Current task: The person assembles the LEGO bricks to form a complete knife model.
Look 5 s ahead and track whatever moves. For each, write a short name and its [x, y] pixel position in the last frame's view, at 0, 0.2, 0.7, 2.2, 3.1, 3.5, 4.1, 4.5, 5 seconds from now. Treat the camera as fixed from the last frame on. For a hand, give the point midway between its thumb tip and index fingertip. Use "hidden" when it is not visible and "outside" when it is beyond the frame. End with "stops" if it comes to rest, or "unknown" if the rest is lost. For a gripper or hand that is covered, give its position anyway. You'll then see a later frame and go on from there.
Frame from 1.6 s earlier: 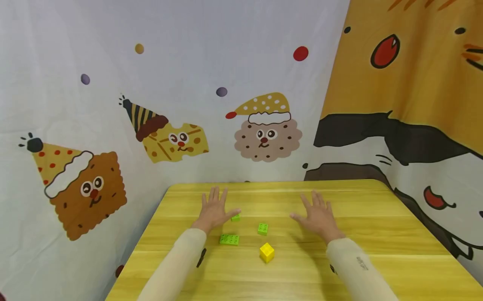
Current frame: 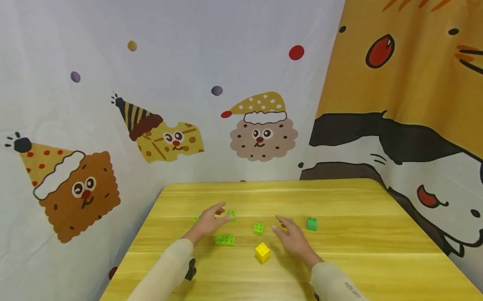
yellow square brick: [262, 252] [262, 252] [262, 252] [262, 249] [266, 239] stops
long lime green brick: [224, 240] [224, 240] [224, 240] [224, 240] [224, 240] [225, 240] [225, 237] [234, 228] [245, 222]
left hand: [230, 210] [229, 213] [229, 218] [223, 238] [223, 240] [224, 241] [224, 238] [233, 230] [242, 225]
right hand: [276, 222] [273, 226] [268, 236] [264, 252] [268, 242] stops

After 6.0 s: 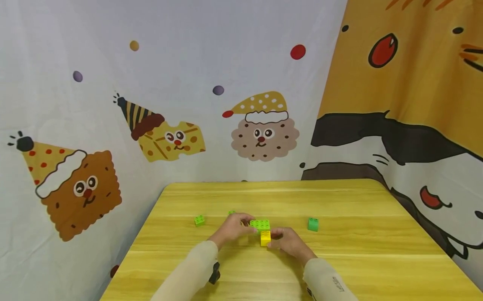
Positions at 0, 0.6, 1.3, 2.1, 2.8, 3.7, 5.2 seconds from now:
left hand: [258, 226] [262, 234] [263, 236] [262, 236] [262, 237] [256, 228] [196, 210]

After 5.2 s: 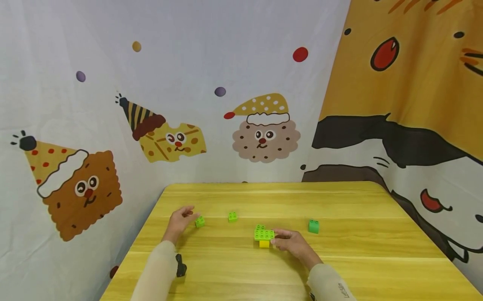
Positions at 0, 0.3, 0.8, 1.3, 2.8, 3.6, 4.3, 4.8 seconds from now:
small lime green brick: [200, 222] [200, 222] [200, 221] [200, 220] [216, 208] [236, 207] [252, 214] [258, 222]
left hand: [197, 211] [198, 218] [198, 222] [198, 222] [217, 210] [237, 210] [252, 217] [258, 224]

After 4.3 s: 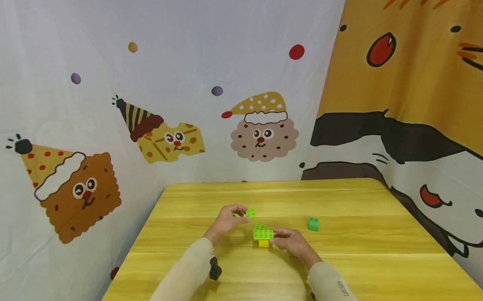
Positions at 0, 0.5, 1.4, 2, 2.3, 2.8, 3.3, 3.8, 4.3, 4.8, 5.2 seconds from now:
small lime green brick: [251, 213] [256, 221] [263, 229] stops
left hand: [251, 216] [257, 223] [263, 232] [264, 232] [264, 233] [264, 233] [264, 233] [262, 231] [247, 215] [234, 208] [228, 210]

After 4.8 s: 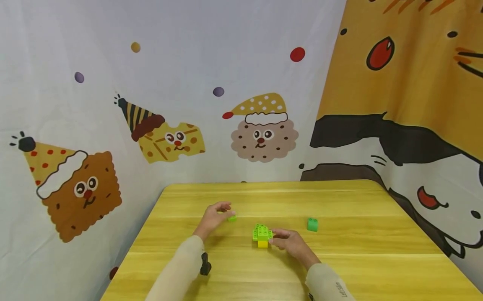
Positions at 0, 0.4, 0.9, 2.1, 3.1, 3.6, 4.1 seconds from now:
small lime green brick: [232, 218] [232, 218] [232, 218] [232, 215] [232, 212] [237, 208] [243, 207]

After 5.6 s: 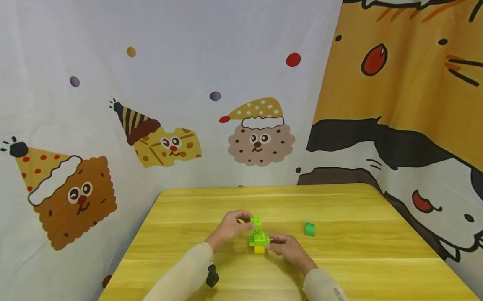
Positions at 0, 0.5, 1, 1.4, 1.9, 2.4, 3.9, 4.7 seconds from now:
small lime green brick: [255, 221] [257, 225] [258, 229] stops
left hand: [256, 223] [258, 227] [258, 232] [259, 235] [260, 234] [261, 234] [260, 232] [247, 218]

